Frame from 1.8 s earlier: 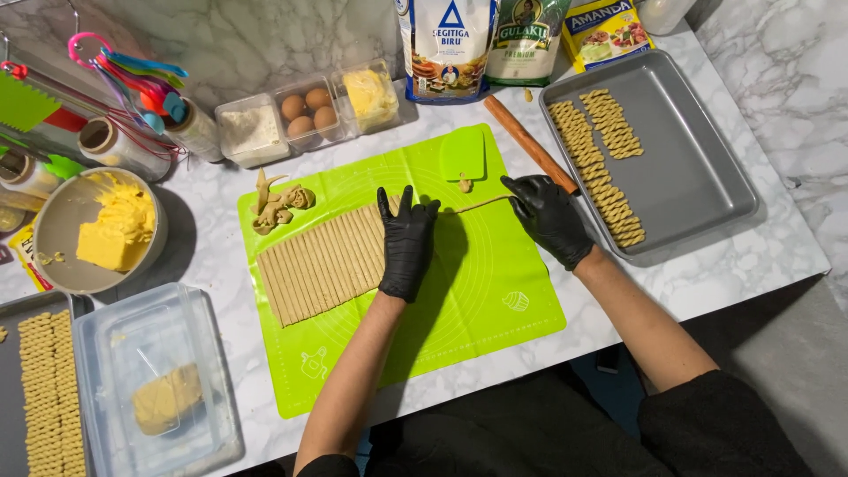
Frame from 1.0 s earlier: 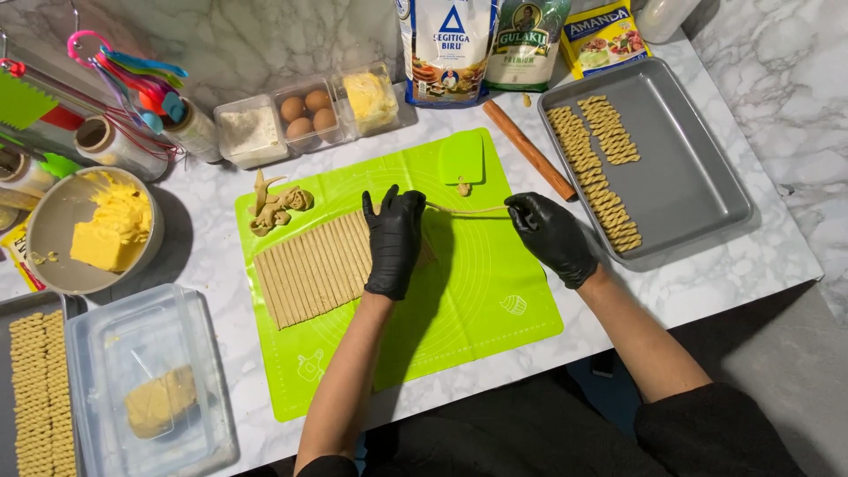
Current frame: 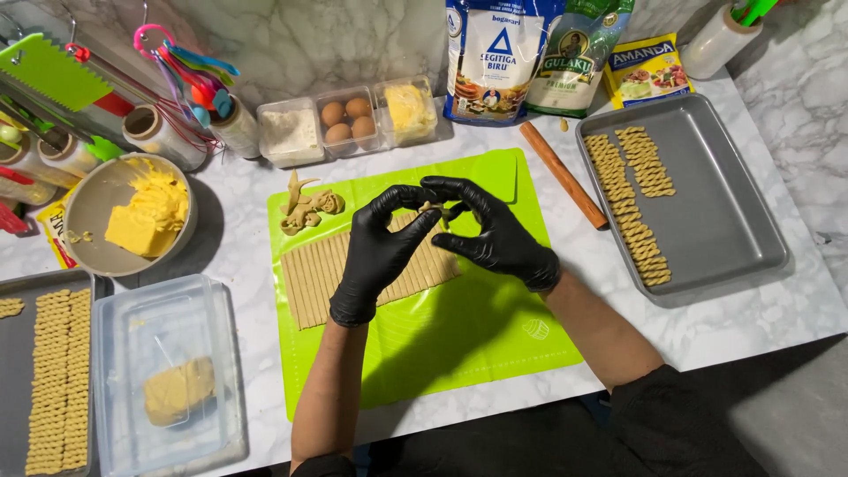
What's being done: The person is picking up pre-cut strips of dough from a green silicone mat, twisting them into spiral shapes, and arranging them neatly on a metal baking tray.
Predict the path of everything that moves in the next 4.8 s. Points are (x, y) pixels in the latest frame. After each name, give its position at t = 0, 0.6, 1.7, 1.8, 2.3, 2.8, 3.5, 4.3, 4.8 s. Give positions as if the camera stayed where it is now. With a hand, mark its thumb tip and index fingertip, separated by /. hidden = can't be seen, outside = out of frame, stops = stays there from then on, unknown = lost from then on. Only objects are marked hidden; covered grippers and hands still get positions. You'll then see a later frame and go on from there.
dough strip: (429, 208) (439, 201) (446, 197) (451, 198) (484, 228) (476, 220) (496, 231) (490, 233) (486, 234)
green plastic dough scraper: (496, 175) (496, 175) (496, 175) (496, 175) (496, 175) (496, 175) (496, 175) (490, 210) (486, 177)
left hand: (436, 209)/(432, 196) (422, 209)/(417, 196) (436, 209)/(429, 186) (440, 207)/(433, 185) (475, 232)/(475, 226) (467, 217)/(468, 209) (474, 239)/(469, 239) (475, 233)/(467, 237) (470, 233)/(462, 236)
right hand: (428, 239)/(427, 179) (454, 207)/(444, 185) (467, 196)/(459, 176) (468, 204)/(462, 182) (495, 234)/(494, 215) (486, 227)/(479, 210) (507, 187)/(530, 164) (491, 224)/(503, 206) (483, 195)/(498, 181)

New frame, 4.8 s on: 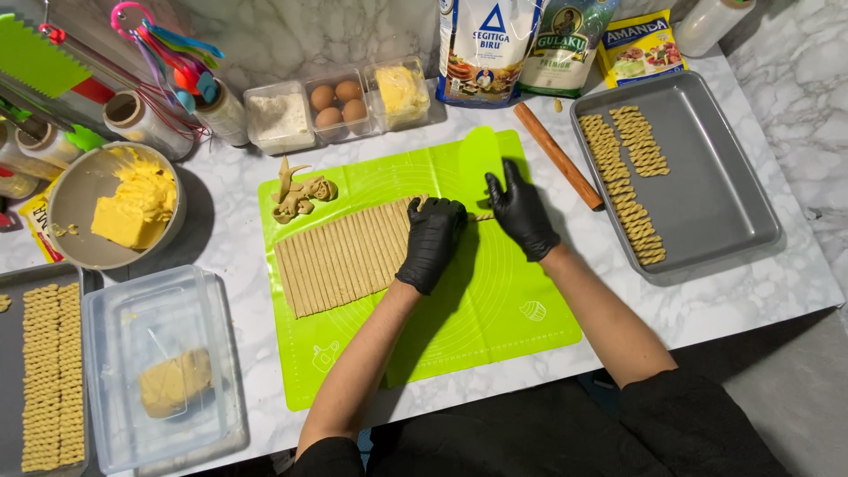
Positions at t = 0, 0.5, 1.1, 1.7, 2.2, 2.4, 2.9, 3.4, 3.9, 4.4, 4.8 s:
dough strip: (482, 217) (489, 216) (477, 239) (520, 273) (501, 269) (486, 257) (480, 245) (472, 249) (517, 247) (661, 180) (664, 181)
left hand: (466, 217)/(458, 220) (337, 177)/(333, 175) (470, 250)/(465, 215) (490, 277)/(492, 260) (493, 277)/(492, 263) (479, 268)/(473, 250) (470, 253)/(471, 243) (460, 250)/(459, 240) (465, 260)/(450, 220) stops
right hand: (479, 178)/(493, 163) (495, 199)/(500, 181) (480, 241)/(480, 229) (508, 276)/(507, 261) (506, 268)/(499, 253) (496, 256)/(491, 242) (488, 254)/(485, 244) (482, 258)/(478, 241) (512, 247)/(510, 233) (661, 182)/(664, 165) (671, 179)/(680, 164)

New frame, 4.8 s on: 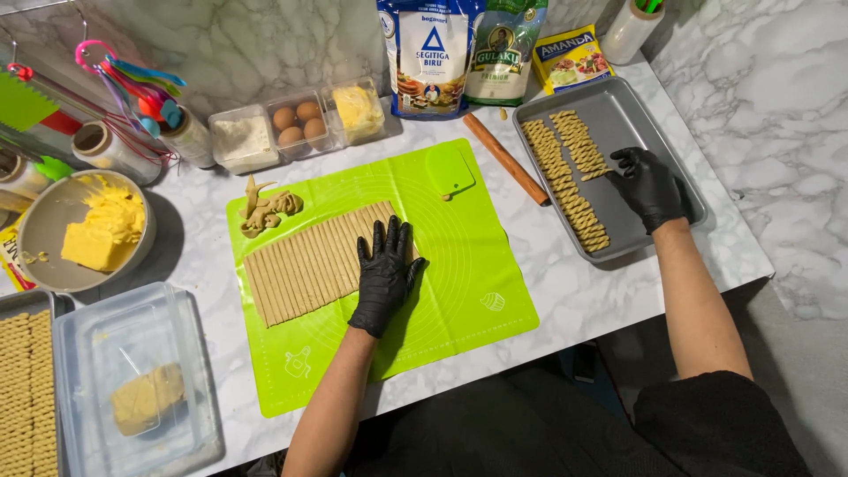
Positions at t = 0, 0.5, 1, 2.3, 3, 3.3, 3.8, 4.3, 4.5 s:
dough strip: (394, 211) (407, 235) (409, 237) (445, 223) (450, 237) (446, 221) (439, 221) (443, 222) (446, 228)
left hand: (424, 259)/(407, 224) (390, 218)/(384, 203) (388, 205)/(383, 204) (454, 242)/(437, 212) (458, 273)/(435, 238) (445, 241)/(426, 208) (447, 245)/(420, 215) (446, 244)/(438, 212) (450, 265)/(442, 232)
right hand: (604, 172)/(611, 158) (575, 174)/(581, 170) (464, 264)/(458, 257) (454, 237)/(445, 210) (460, 263)/(455, 226) (451, 232)/(455, 194) (445, 243)/(446, 205) (448, 248)/(444, 214) (453, 264)/(446, 231)

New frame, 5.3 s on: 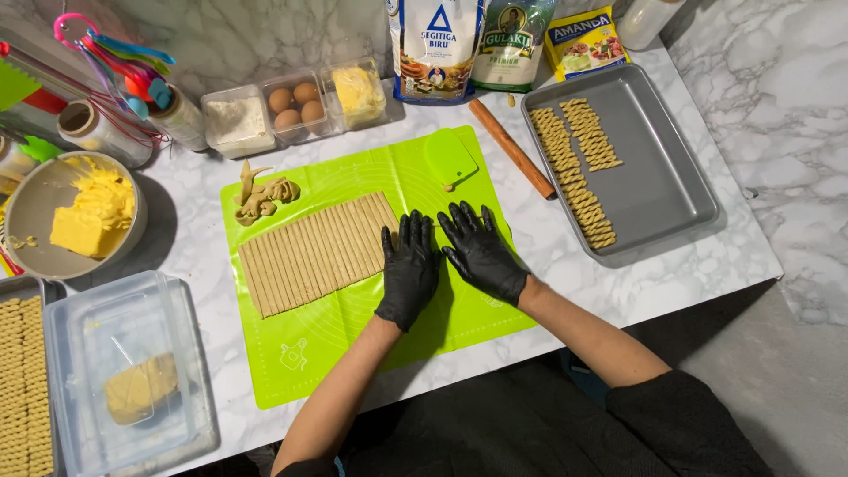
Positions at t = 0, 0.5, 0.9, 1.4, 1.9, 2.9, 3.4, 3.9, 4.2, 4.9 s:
dough strip: (437, 228) (432, 227) (442, 218) (447, 216) (445, 215) (450, 218) (447, 222) (448, 211) (449, 217) (451, 219)
left hand: (441, 252)/(429, 218) (438, 260)/(425, 225) (405, 224)/(400, 206) (428, 244)/(422, 218) (437, 242)/(415, 210) (409, 221)/(414, 217) (405, 216)/(402, 210) (414, 228)/(416, 221) (407, 217)/(410, 214) (405, 217)/(402, 215)
right hand: (444, 249)/(437, 217) (439, 258)/(434, 223) (468, 223)/(462, 200) (467, 225)/(462, 198) (462, 237)/(466, 199) (485, 211)/(483, 202) (487, 224)/(487, 216) (488, 223)/(478, 210) (485, 219)/(492, 216) (489, 221)/(491, 219)

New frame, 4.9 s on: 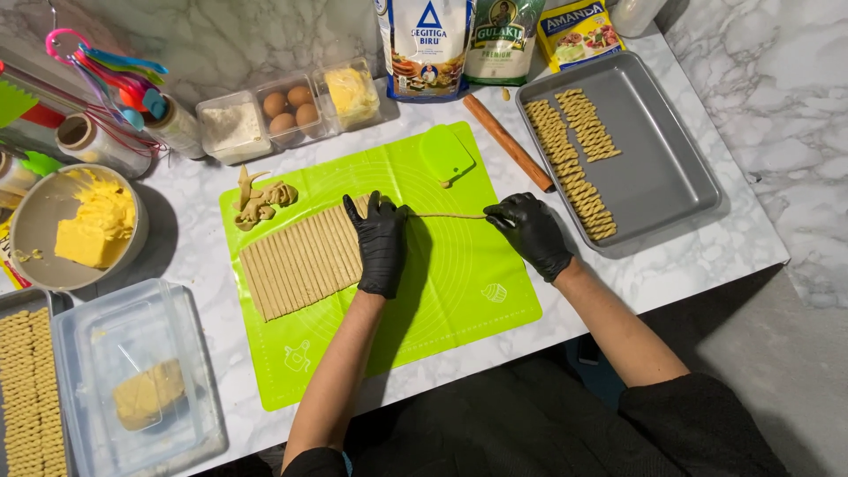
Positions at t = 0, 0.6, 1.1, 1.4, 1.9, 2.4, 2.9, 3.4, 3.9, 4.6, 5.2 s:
dough strip: (448, 216) (428, 207) (416, 213) (414, 216) (413, 211) (426, 207) (442, 213) (449, 212) stops
green plastic dough scraper: (448, 154) (448, 154) (448, 154) (448, 154) (448, 154) (448, 154) (448, 154) (448, 154) (442, 142) (432, 182) (442, 153)
left hand: (402, 216)/(399, 214) (427, 206)/(427, 194) (416, 211)/(410, 202) (408, 223)/(410, 208) (411, 217)/(406, 201) (407, 208)/(414, 202) (426, 224)/(426, 217) (425, 229)/(427, 221) (430, 225)/(431, 219) (427, 224)/(428, 221) (318, 194)/(319, 189)
right hand: (486, 217)/(488, 214) (434, 208)/(429, 198) (405, 238)/(406, 192) (426, 211)/(420, 188) (428, 203)/(419, 197) (435, 205)/(430, 190) (451, 204)/(450, 195) (462, 197)/(462, 191) (435, 157)/(449, 136) (433, 196)/(443, 175) (456, 178)/(463, 150)

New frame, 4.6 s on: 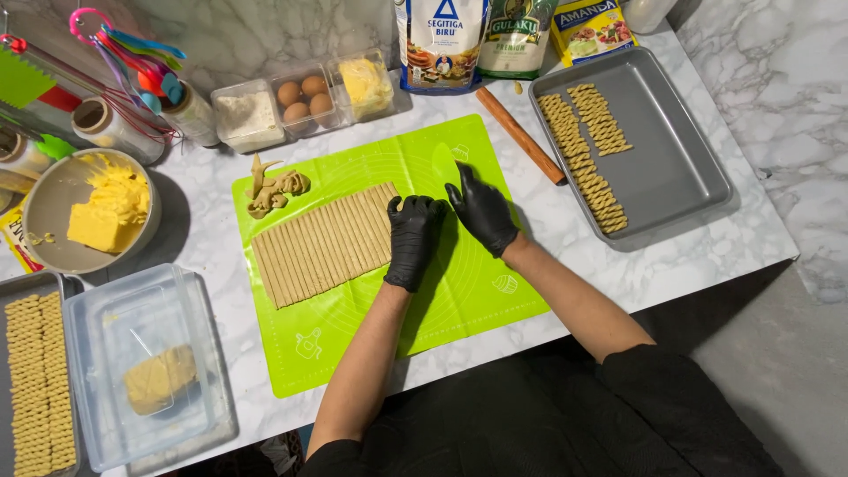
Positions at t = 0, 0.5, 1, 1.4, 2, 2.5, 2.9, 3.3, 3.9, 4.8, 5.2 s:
dough strip: (465, 201) (465, 202) (462, 206) (461, 221) (545, 192) (613, 155) stops
dough strip: (394, 191) (394, 191) (394, 191) (394, 191) (394, 191) (394, 191) (394, 191) (394, 191) (411, 220) (460, 213) (457, 210)
green plastic dough scraper: (447, 170) (457, 141) stops
left hand: (440, 212)/(440, 210) (332, 180)/(333, 175) (423, 198)/(420, 182) (451, 226)/(451, 216) (447, 224)/(442, 201) (432, 231)/(407, 196) (432, 231)/(406, 196) (422, 224)/(406, 197) (394, 184)/(387, 182) (422, 218)/(419, 218) (467, 225)/(451, 195)
right hand: (447, 184)/(457, 163) (471, 166)/(478, 138) (461, 211)/(460, 199) (469, 221)/(464, 209) (542, 191)/(539, 175) (621, 151)/(623, 138) (624, 155)/(627, 141) (622, 155)/(619, 145) (468, 242)/(462, 235) (486, 210)/(484, 196) (474, 232)/(456, 190)

